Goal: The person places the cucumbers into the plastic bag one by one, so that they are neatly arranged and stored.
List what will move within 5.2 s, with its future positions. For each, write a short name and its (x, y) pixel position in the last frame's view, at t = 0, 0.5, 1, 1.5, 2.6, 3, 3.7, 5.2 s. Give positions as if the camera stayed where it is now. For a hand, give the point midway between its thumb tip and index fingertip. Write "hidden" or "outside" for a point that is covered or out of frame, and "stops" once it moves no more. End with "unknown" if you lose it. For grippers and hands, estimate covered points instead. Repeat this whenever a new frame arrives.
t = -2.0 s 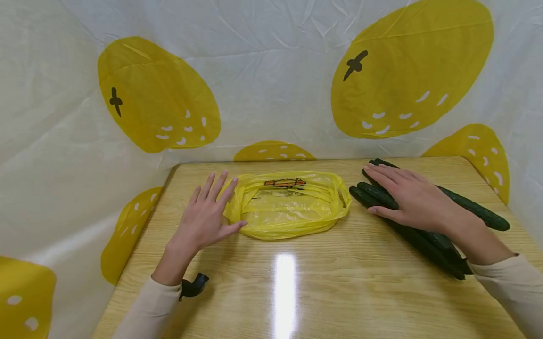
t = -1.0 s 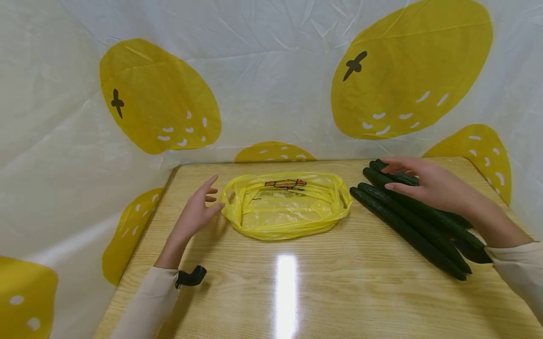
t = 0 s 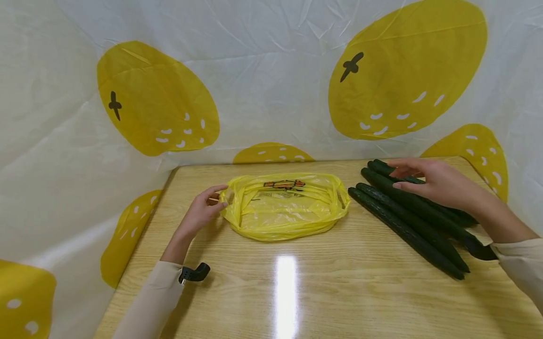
dark green cucumber: (416, 205) (416, 205) (416, 205) (416, 205) (414, 206) (413, 205) (413, 205) (396, 192)
right hand: (399, 177) (405, 184) (411, 192) (413, 196) (411, 200) (412, 201) (412, 200) (389, 184)

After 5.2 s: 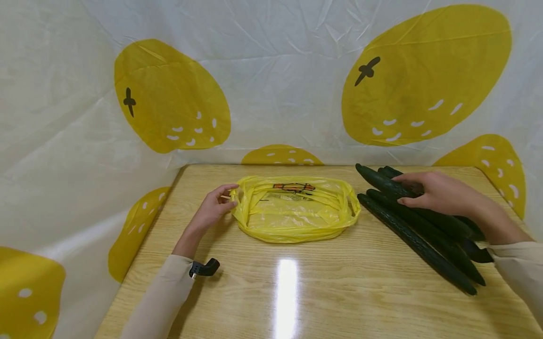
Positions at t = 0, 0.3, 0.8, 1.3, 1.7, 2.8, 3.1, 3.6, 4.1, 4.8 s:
dark green cucumber: (411, 201) (396, 197) (376, 191) (358, 190) (344, 190) (309, 189) (303, 186) (292, 186) (294, 199) (295, 210)
right hand: (402, 192) (389, 191) (370, 187) (354, 188) (341, 188) (308, 188) (303, 185) (295, 187) (293, 198) (290, 209)

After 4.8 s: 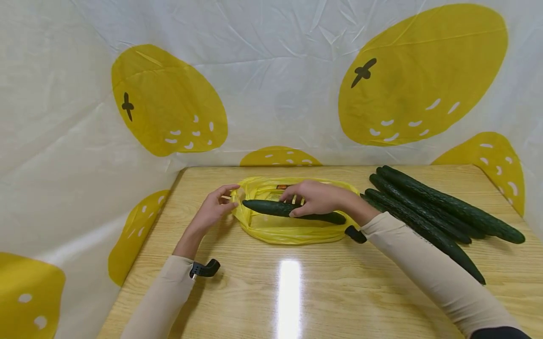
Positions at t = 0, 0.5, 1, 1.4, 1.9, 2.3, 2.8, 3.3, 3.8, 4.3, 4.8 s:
dark green cucumber: (294, 211) (296, 217) (296, 220) (295, 222) stops
right hand: (289, 210) (289, 216) (288, 220) (288, 222) (291, 227) (297, 228) (306, 230) (305, 227) (315, 232) (326, 239) (326, 235)

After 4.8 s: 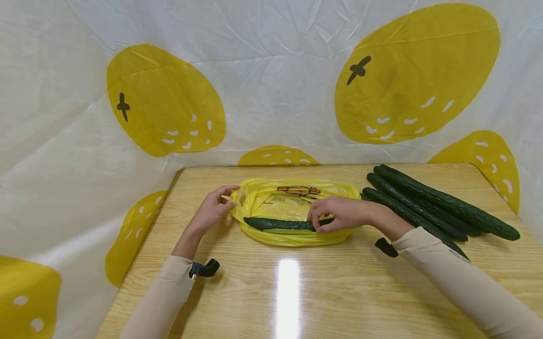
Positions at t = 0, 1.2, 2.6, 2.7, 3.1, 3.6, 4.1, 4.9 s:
right hand: (323, 233) (364, 216) (392, 215) (394, 216) (400, 219) (404, 222) (402, 225) (398, 226)

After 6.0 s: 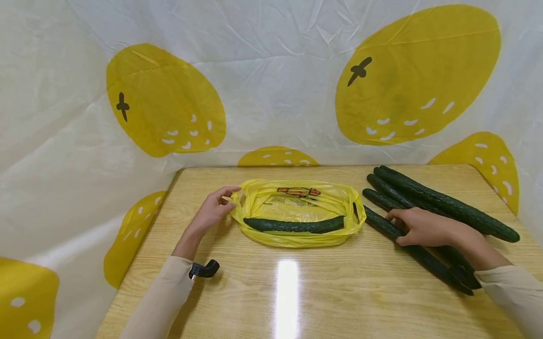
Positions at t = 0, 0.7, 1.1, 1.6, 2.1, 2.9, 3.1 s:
dark green cucumber: (409, 245) (411, 229) (411, 221) (395, 207) (374, 192) (347, 182) (339, 179)
right hand: (395, 233) (404, 221) (404, 211) (391, 198) (370, 188) (343, 178) (338, 177)

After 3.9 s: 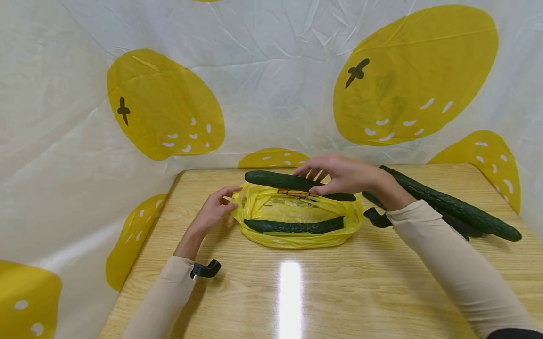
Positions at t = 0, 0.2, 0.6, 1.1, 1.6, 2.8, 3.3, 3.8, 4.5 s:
dark green cucumber: (300, 184) (293, 184) (292, 193) (294, 202) (293, 208) (296, 213) stops
right hand: (307, 185) (301, 185) (297, 194) (296, 203) (293, 208) (294, 215) (302, 216) (306, 217) (322, 210)

